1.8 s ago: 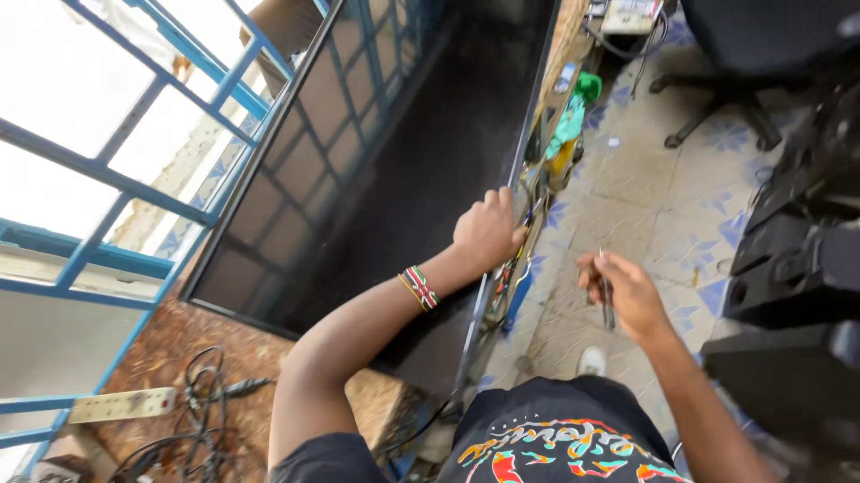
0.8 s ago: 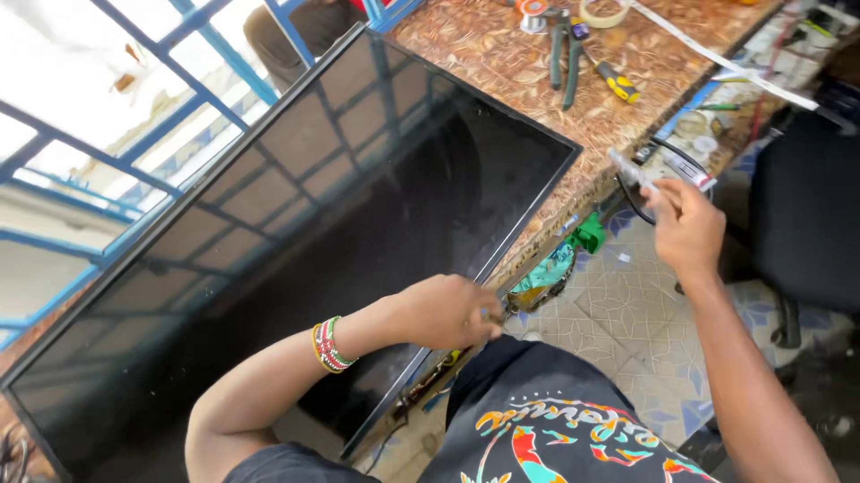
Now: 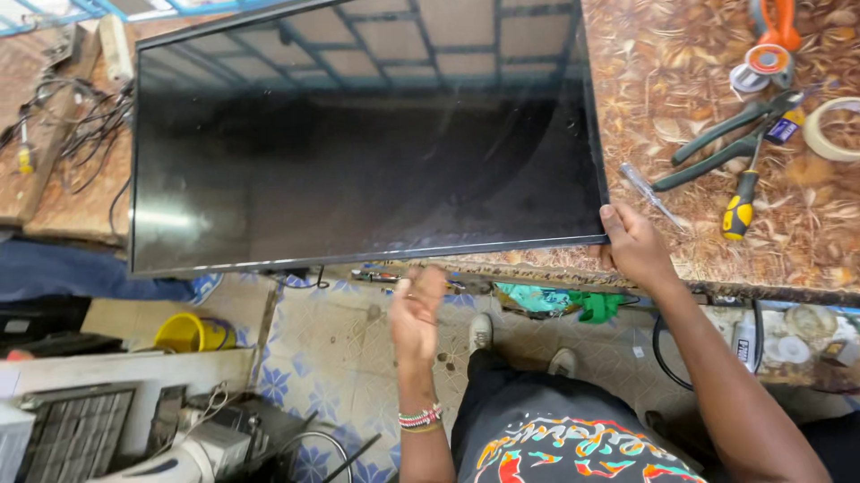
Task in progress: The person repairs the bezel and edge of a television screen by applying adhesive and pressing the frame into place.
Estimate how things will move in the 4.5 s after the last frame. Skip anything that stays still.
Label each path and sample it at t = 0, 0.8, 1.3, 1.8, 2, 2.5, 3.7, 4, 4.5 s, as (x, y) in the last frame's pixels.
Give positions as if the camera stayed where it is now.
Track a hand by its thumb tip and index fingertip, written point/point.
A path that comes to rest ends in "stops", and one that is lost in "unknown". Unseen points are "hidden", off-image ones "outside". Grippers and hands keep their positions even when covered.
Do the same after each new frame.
black flat-screen television: (365, 141) (337, 157) (333, 145) (336, 142) (341, 144) (350, 147) (352, 159) (354, 165) (368, 168)
left hand: (404, 282)/(420, 268) (425, 285)/(454, 298) (514, 278)/(540, 312) (505, 282)/(526, 307) (492, 289)/(501, 297) (507, 297)/(520, 305) (539, 280)/(529, 295) (538, 280)/(529, 294) (512, 284)/(530, 298)
right hand: (600, 209)/(587, 224) (540, 281)/(543, 319) (545, 285)/(554, 314) (551, 283)/(555, 307) (554, 283)/(570, 279) (557, 283)/(567, 292) (558, 289)/(570, 311) (558, 286)/(563, 313) (553, 290)/(558, 308)

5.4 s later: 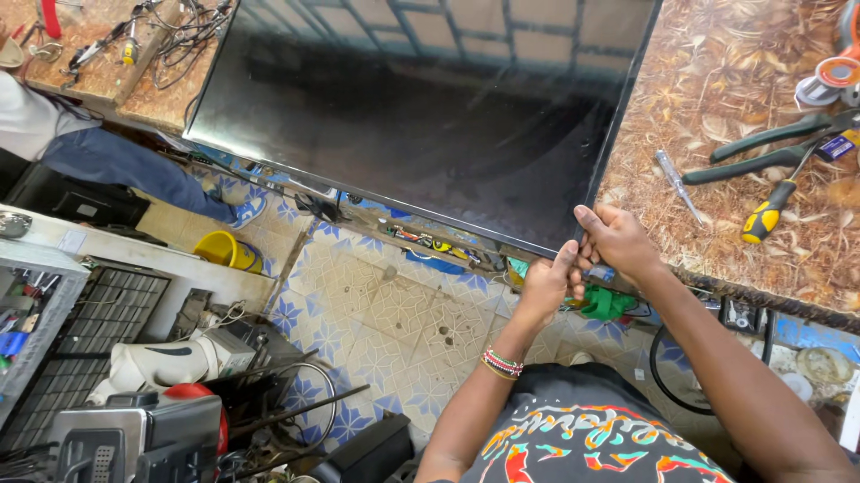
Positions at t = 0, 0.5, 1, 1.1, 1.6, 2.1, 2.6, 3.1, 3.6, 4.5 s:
left hand: (573, 242)/(587, 264) (573, 244)/(579, 270) (571, 245)/(579, 279) (569, 245)/(582, 270) (556, 234)/(574, 265) (494, 224)/(504, 248) (475, 223)/(467, 233) (473, 219)/(476, 231) (484, 219)/(482, 229) (483, 220)/(485, 231)
right hand: (581, 207)/(582, 230) (568, 220)/(577, 246) (567, 218)/(578, 248) (576, 200)/(584, 232) (589, 176)/(588, 199) (545, 245)/(543, 261) (559, 253)/(587, 258) (540, 262)/(542, 247) (546, 256)/(540, 242) (508, 242)/(501, 236)

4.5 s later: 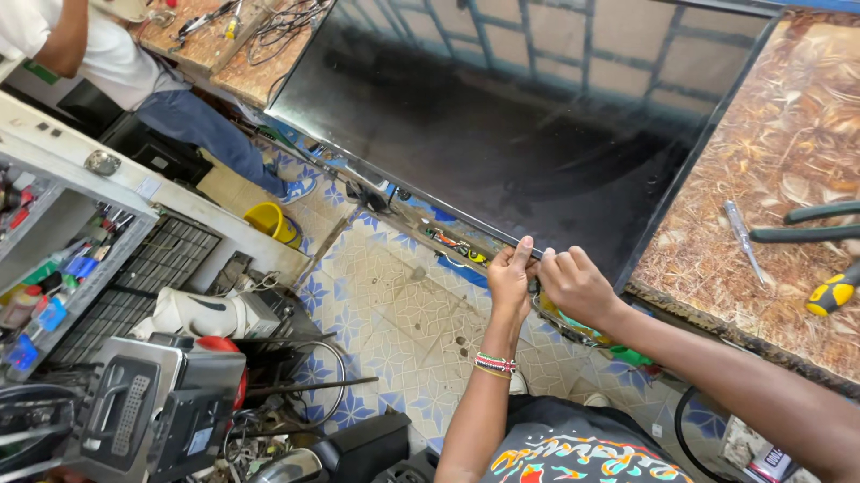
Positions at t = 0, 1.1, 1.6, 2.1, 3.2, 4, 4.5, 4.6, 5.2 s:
black flat-screen television: (504, 101) (502, 89) (495, 98) (496, 127) (491, 95) (489, 116) (492, 99) stops
left hand: (528, 238)/(527, 249) (560, 262)/(567, 278) (546, 250)/(551, 272) (546, 246)/(548, 267) (618, 278)/(622, 293) (519, 234)/(526, 257) (496, 230)/(497, 237) (496, 227)/(498, 235) (498, 228)/(515, 243)
right hand: (551, 263)/(546, 256) (649, 258)/(557, 267) (606, 286)/(628, 322) (573, 271)/(562, 276) (645, 223)/(641, 239) (572, 266)/(559, 275) (548, 270)/(551, 251) (542, 267)/(548, 247) (541, 256)/(540, 247)

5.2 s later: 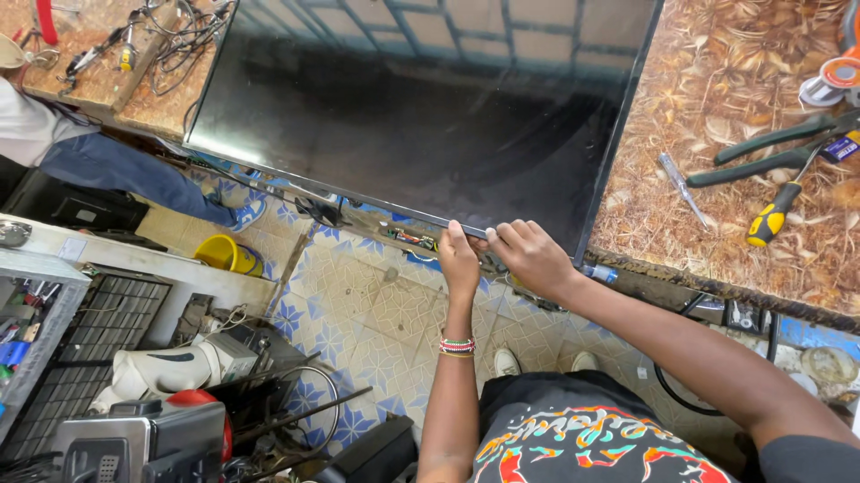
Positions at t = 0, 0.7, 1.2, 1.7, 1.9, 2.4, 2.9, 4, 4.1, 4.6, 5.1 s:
black flat-screen television: (417, 91) (419, 87) (420, 86) (417, 85) (417, 82) (423, 115) (426, 121) (429, 124) (429, 124) (426, 121) (422, 126)
left hand: (451, 221)/(470, 234) (459, 219)/(465, 245) (455, 221)/(464, 242) (441, 216)/(447, 229) (430, 213)/(427, 224) (414, 213)/(422, 223) (471, 226)/(476, 247) (480, 230)/(484, 248) (480, 230)/(485, 247) (496, 234)/(503, 254) (483, 232)/(486, 259)
right hand: (498, 243)/(495, 235) (495, 242)/(499, 230) (492, 243)/(498, 236) (479, 238)/(485, 235) (476, 235)/(480, 229) (462, 240)/(461, 232) (496, 247)/(497, 238) (498, 246)/(504, 239) (498, 246)/(504, 241) (532, 294)/(531, 294) (570, 255)/(566, 276)

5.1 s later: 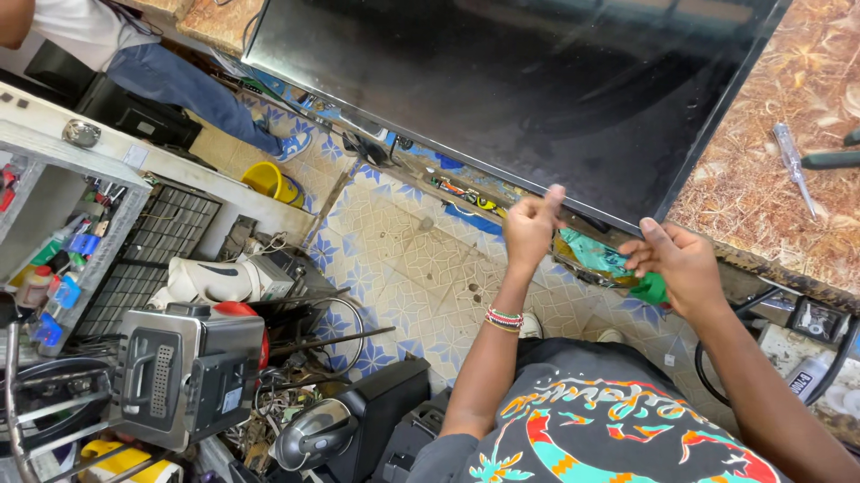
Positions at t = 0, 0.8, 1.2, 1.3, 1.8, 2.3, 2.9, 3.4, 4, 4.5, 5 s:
black flat-screen television: (504, 56) (493, 46) (472, 42) (472, 42) (468, 58) (502, 37) (495, 25) (493, 16) (481, 16) (476, 11) (469, 4)
left hand: (552, 186)/(549, 215) (536, 191)/(538, 181) (541, 207)/(538, 201) (532, 197)/(543, 204) (534, 175)/(529, 211) (519, 166)/(519, 186) (505, 156)/(510, 182) (504, 151)/(504, 181) (550, 170)/(540, 203) (548, 180)/(532, 208) (534, 173)/(548, 168)
right hand: (645, 223)/(634, 245) (568, 206)/(574, 191) (557, 218)/(557, 203) (560, 232)/(559, 223) (541, 197)/(551, 181) (552, 190)/(557, 178) (528, 173)/(533, 168) (514, 178)/(517, 175) (578, 187)/(562, 217) (580, 184)/(557, 215) (584, 198)/(572, 225)

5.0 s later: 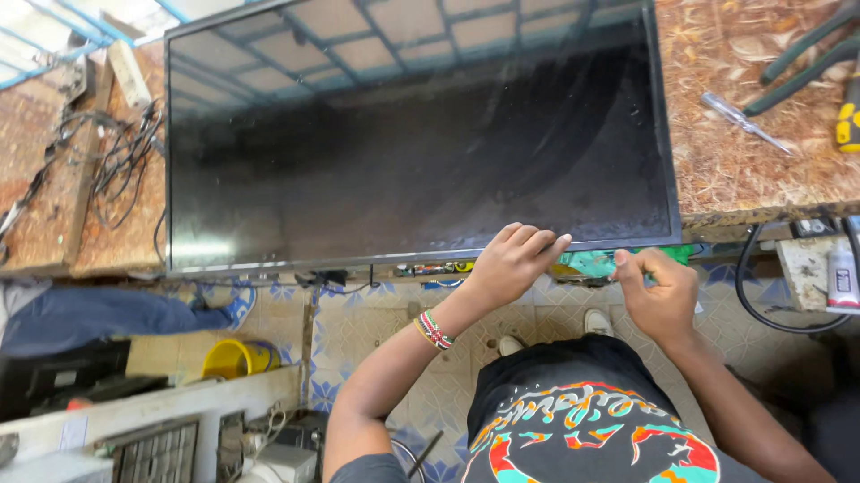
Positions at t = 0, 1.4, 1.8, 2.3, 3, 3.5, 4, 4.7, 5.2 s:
black flat-screen television: (410, 141) (380, 144) (374, 157) (377, 155) (384, 150) (395, 146) (372, 175) (315, 180) (254, 187)
left hand: (554, 253)/(563, 241) (540, 244)/(563, 267) (532, 288)/(538, 254) (523, 265)/(533, 254) (541, 263)/(543, 248) (533, 266)/(552, 249) (447, 296)/(471, 296) (175, 288)/(210, 282) (176, 277)/(207, 279)
right hand: (615, 252)/(618, 282) (558, 265)/(563, 246) (563, 262)/(564, 253) (557, 261)/(557, 256) (575, 257)/(575, 249) (574, 266)/(573, 251) (538, 267)/(538, 255) (263, 297)/(254, 280) (215, 290)/(218, 278)

